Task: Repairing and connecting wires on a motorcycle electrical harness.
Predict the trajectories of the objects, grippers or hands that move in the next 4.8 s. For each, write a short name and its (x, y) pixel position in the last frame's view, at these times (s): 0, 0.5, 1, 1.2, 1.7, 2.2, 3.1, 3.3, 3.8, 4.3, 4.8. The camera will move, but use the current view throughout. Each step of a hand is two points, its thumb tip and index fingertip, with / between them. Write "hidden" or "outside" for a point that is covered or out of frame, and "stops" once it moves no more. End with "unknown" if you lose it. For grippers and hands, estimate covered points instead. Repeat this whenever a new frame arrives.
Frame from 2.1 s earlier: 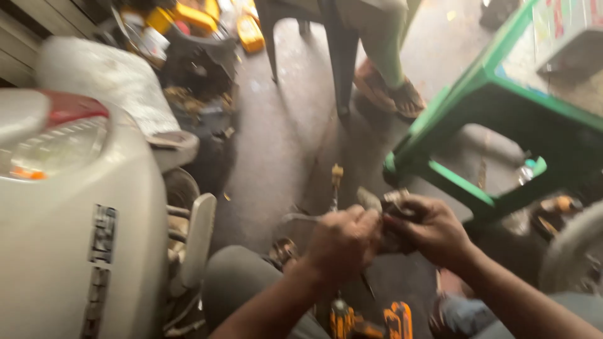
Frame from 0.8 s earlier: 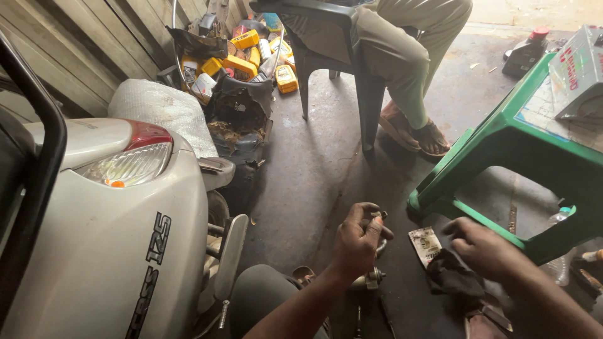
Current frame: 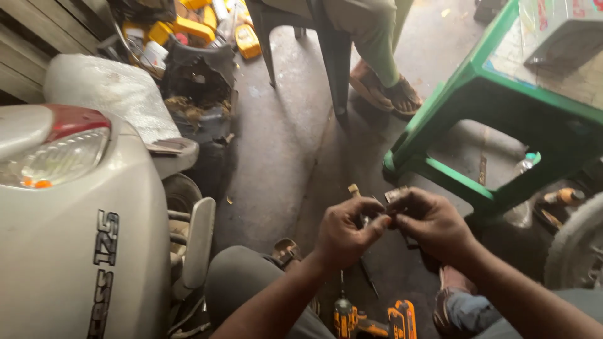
wiring harness with beige connector and ring terminal: (364, 219) (357, 214) (354, 204) (352, 199) (346, 198) (347, 204) (358, 205) (353, 198) (333, 198) (374, 199) (354, 185)
left hand: (386, 219)/(384, 211) (380, 212)/(380, 208) (376, 213)/(380, 212) (376, 210)/(383, 208) (380, 210)/(381, 207) (377, 211)/(382, 214) (377, 218)/(376, 208) (372, 215)/(369, 194) (370, 215)/(366, 204) (379, 205)/(377, 196) (368, 198)/(379, 193)
right hand: (395, 218)/(389, 208) (392, 217)/(386, 206) (382, 218)/(383, 206) (392, 214)/(388, 206) (386, 213)/(386, 202) (387, 219)/(386, 208) (396, 211)/(391, 201) (410, 212)/(406, 204) (392, 217)/(386, 208) (386, 197)/(384, 185) (373, 198)/(371, 186)

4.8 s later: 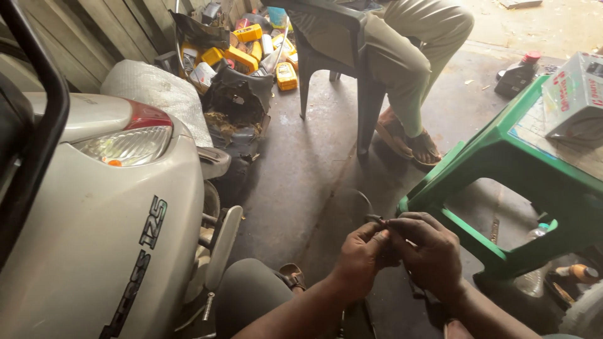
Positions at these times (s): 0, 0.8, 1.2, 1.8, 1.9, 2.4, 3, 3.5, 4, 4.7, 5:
wiring harness with beige connector and ring terminal: (374, 218) (329, 220) (331, 222) (328, 228) (329, 227) (334, 225) (332, 214) (327, 220) (325, 215) (326, 211) (327, 209)
left hand: (386, 232)/(396, 230) (376, 234)/(383, 226) (381, 238)/(391, 231) (383, 244)/(387, 243) (381, 238)/(388, 240) (391, 253)/(390, 244) (387, 246)/(386, 249) (388, 244)/(386, 249) (384, 242)/(383, 242) stops
right hand: (392, 232)/(391, 220) (408, 245)/(407, 235) (399, 244)/(398, 234) (397, 254)/(391, 244) (396, 251)/(397, 239) (391, 255)/(395, 244) (390, 252)/(395, 246) (388, 257)/(392, 249) (392, 251)/(397, 244) stops

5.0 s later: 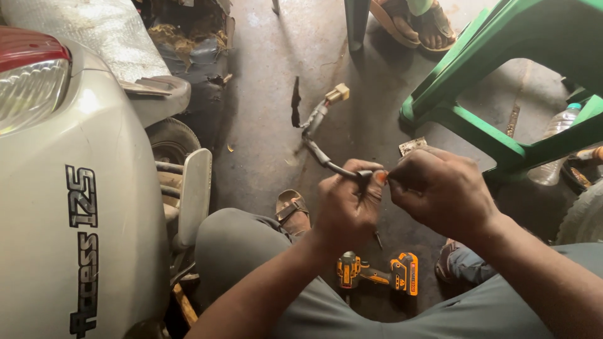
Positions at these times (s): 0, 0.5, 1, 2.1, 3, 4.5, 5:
wiring harness with beige connector and ring terminal: (308, 141) (305, 146) (307, 149) (319, 145) (316, 150) (311, 149) (310, 155)
left hand: (382, 176)/(382, 171) (378, 172)/(378, 173) (377, 174)/(378, 175) (385, 185)/(385, 185) (388, 184)/(386, 187) (379, 176)/(378, 181) (381, 177)/(378, 184)
right hand: (393, 184)/(402, 175) (387, 185)/(389, 173) (386, 184)/(395, 183) (387, 190)/(401, 188) (383, 189)/(395, 189) (389, 185)/(397, 183) (384, 188)/(394, 182)

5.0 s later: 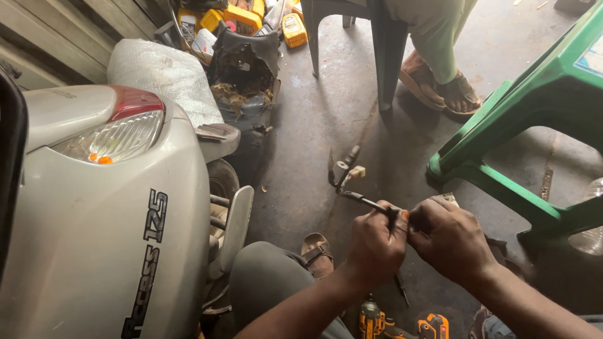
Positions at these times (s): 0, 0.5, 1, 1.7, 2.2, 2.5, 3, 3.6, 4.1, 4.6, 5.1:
wiring harness with beige connector and ring terminal: (340, 190) (342, 191) (336, 187) (325, 185) (320, 184) (323, 180) (337, 203) (336, 199) (337, 198) stops
left hand: (404, 213)/(402, 220) (403, 212)/(401, 220) (395, 205)/(398, 209) (390, 205)/(391, 205) (390, 206)/(388, 204) (390, 208)/(388, 207) (396, 219)/(398, 208) (398, 226)/(403, 217) stops
right hand: (408, 225)/(417, 220) (409, 224)/(420, 222) (422, 213)/(422, 198) (408, 216)/(409, 200) (413, 218)/(407, 207) (419, 226)/(414, 217) (416, 227)/(412, 220) (408, 233)/(411, 224) (411, 235)/(409, 224) (411, 233)/(409, 222) (417, 231)/(415, 220)

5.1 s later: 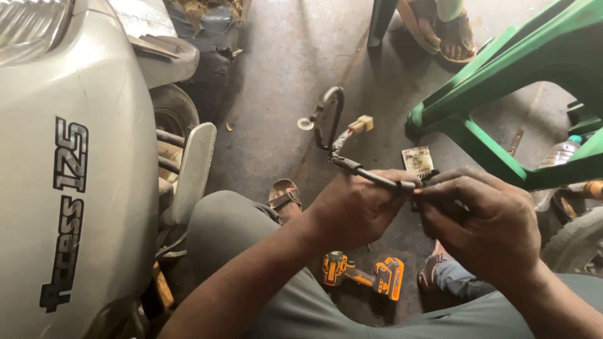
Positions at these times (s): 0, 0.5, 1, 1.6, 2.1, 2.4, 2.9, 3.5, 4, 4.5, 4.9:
wiring harness with beige connector and ring terminal: (335, 157) (329, 154) (331, 158) (330, 156) (330, 158) (332, 157) (338, 161) (344, 158) (345, 170) (367, 180) (356, 181)
left hand: (407, 198)/(418, 188) (412, 197)/(417, 187) (410, 201)/(420, 192) (410, 198)/(419, 187) (408, 197)/(416, 188) (413, 199)/(421, 190) (413, 207)/(427, 200) (417, 208)/(427, 201) (420, 234)/(432, 226) (445, 253)/(455, 242) (439, 240)/(441, 227)
right hand: (424, 204)/(424, 191) (425, 201)/(428, 191) (426, 201)/(432, 193) (422, 203)/(428, 194) (425, 201)/(430, 190) (422, 208)/(428, 198) (431, 215)/(431, 210) (430, 219)/(430, 209) (481, 204)/(475, 194) (489, 229)/(491, 216) (468, 248)/(478, 231)

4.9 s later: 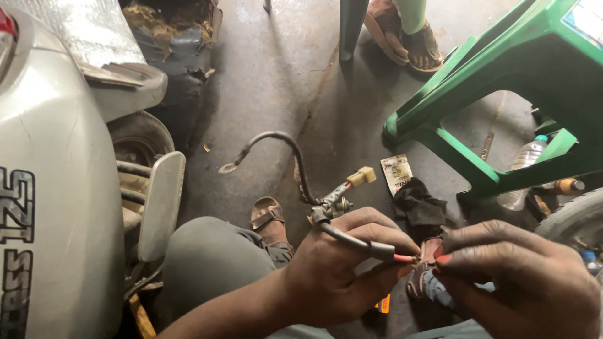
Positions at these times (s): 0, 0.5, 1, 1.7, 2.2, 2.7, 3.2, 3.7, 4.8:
left hand: (407, 272)/(406, 260) (402, 263)/(410, 256) (408, 270)/(414, 260) (406, 271)/(411, 263) (406, 271)/(404, 263) (404, 271)/(408, 264) (402, 270)/(408, 261) (398, 265)/(408, 255) (397, 261)/(405, 252)
right hand: (439, 272)/(447, 255) (418, 266)/(419, 250) (432, 274)/(445, 275) (426, 274)/(443, 279) (445, 266)/(462, 252) (421, 277)/(428, 270) (422, 281)/(439, 282) (417, 270)/(440, 284) (415, 260)/(442, 273)

